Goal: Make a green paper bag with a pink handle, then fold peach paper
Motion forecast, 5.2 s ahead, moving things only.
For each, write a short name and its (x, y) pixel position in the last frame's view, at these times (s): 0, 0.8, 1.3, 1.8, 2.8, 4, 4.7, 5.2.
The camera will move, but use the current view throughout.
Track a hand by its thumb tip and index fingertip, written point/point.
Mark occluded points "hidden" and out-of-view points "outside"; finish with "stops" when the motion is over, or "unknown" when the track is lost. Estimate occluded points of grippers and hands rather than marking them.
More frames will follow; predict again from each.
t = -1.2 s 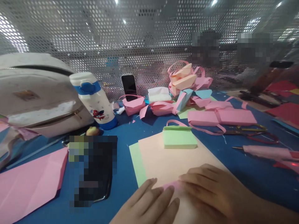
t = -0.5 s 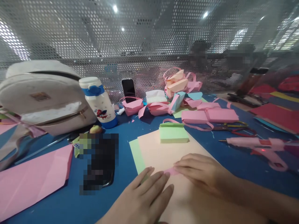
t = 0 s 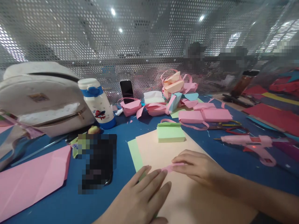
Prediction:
pink paper strip: (169, 169) (162, 171) (166, 169) (172, 166) (172, 168) (168, 161) (150, 157) (144, 148)
pink hot glue gun: (252, 144) (252, 144) (252, 144) (252, 144) (252, 144) (252, 144) (225, 155) (198, 166)
left hand: (167, 220)/(170, 186) (167, 219)/(164, 177) (160, 189)/(170, 172) (162, 179)/(169, 171) (166, 195)/(170, 179) (166, 161)/(165, 170) (151, 153)/(145, 164) (145, 151)/(139, 163)
right hand: (182, 169)/(170, 169) (179, 174)/(168, 172) (178, 174)/(164, 169) (191, 171)/(180, 167) (178, 168)/(179, 167) (199, 172)/(189, 169) unknown

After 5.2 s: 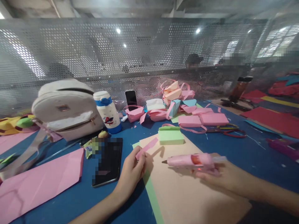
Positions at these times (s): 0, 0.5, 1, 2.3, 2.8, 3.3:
pink paper strip: (147, 148) (151, 152) stops
pink hot glue gun: (194, 163) (183, 155) (184, 151) (183, 150) stops
left hand: (148, 150)/(143, 161) (152, 152)/(150, 166) (153, 155)/(149, 169) stops
right hand: (193, 176)/(182, 171) (180, 162)/(177, 166) (180, 158)/(181, 166) (180, 158)/(187, 169) (181, 156)/(185, 166) (183, 156)/(183, 166)

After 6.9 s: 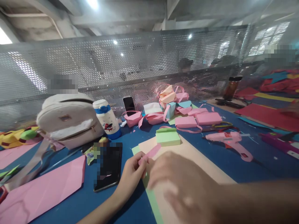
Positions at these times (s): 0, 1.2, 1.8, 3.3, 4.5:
pink paper strip: (150, 154) (156, 161) (158, 166) (155, 164) (159, 169)
left hand: (151, 156)/(147, 168) (153, 161)/(148, 175) (154, 165)/(149, 179) (155, 167)/(156, 158) (152, 169)/(157, 172)

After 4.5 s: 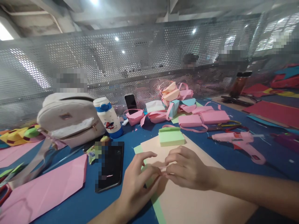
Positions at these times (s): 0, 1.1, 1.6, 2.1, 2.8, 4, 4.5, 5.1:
pink paper strip: (162, 171) (161, 168) (159, 167) (162, 169) (161, 165) (162, 167) (162, 166) (166, 171)
left hand: (155, 171)/(160, 174) (157, 168)/(159, 163) (156, 167)/(158, 168) (160, 164)/(156, 168) (157, 165)/(156, 167) (165, 167)/(161, 170) (160, 167)/(159, 168) (173, 203)/(174, 198)
right hand: (167, 171)/(168, 174) (166, 166)/(168, 166) (164, 167)/(166, 166) (166, 165)/(167, 170) (167, 163)/(167, 161) (164, 167)/(166, 167) (166, 164)/(168, 166) (170, 162)/(165, 161)

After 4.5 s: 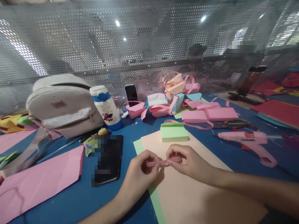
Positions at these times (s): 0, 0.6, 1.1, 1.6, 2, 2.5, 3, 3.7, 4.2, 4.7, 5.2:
pink paper strip: (163, 163) (168, 169) (166, 165) (166, 164) (166, 166) (165, 168) (165, 166) (165, 168) (166, 167) (164, 165) (164, 166)
left hand: (161, 164)/(160, 165) (174, 203)/(176, 198) (167, 184)/(167, 178) (167, 184)/(166, 178) (166, 182)/(168, 177) (163, 181)/(168, 176) (163, 181)/(170, 177) (164, 177)/(169, 175) (164, 181)/(171, 175) (163, 180)/(169, 179) (161, 184)/(168, 176)
right hand: (168, 162)/(170, 163) (172, 159)/(167, 158) (172, 159)/(166, 155) (168, 157)/(174, 160) (170, 153)/(169, 156) (170, 158)/(167, 156) (170, 158)/(171, 159) (169, 163)/(168, 164) (170, 163)/(169, 164) (170, 158)/(168, 165) (170, 164)/(169, 169)

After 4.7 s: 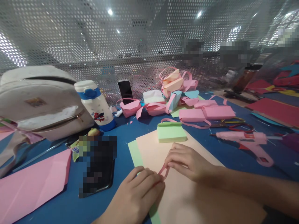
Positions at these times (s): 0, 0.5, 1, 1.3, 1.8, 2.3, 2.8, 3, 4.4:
pink paper strip: (162, 171) (161, 172) (160, 170) (160, 169) (164, 168) (165, 174) (163, 174) (163, 172) (163, 178)
left hand: (161, 190)/(168, 186) (159, 196)/(167, 184) (156, 191)/(165, 181) (157, 188)/(164, 181) (160, 195)/(166, 186) (164, 201)/(168, 194) (162, 205)/(164, 196) (162, 204)/(167, 193) (162, 182)/(161, 178)
right hand: (169, 163)/(166, 170) (168, 169)/(167, 174) (168, 176)/(169, 177) (167, 172)/(169, 173) (167, 167)/(167, 164) (166, 172)/(170, 173) (166, 170)/(166, 173) (167, 166)/(166, 173) (164, 168)/(161, 176)

